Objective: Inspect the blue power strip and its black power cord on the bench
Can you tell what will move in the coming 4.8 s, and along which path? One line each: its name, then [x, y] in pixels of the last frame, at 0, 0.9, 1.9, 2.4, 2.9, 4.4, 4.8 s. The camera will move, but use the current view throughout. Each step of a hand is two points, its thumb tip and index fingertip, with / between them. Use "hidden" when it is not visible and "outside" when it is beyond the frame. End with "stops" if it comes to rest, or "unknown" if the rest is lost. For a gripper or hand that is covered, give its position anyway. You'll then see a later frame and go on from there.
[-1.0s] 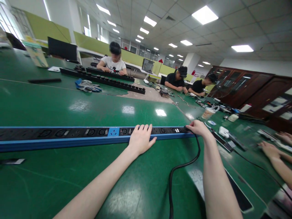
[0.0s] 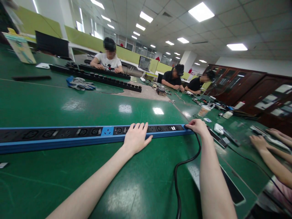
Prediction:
black power cord with plug: [189, 161] [189, 160] [190, 160] [190, 160] [188, 158] [173, 159] [176, 151]
right hand: [187, 126]/[190, 126] [187, 126]/[190, 127] [187, 126]/[190, 128] [187, 126]/[190, 127] [192, 120]/[194, 123] [196, 131]/[195, 127] [194, 120]/[199, 123]

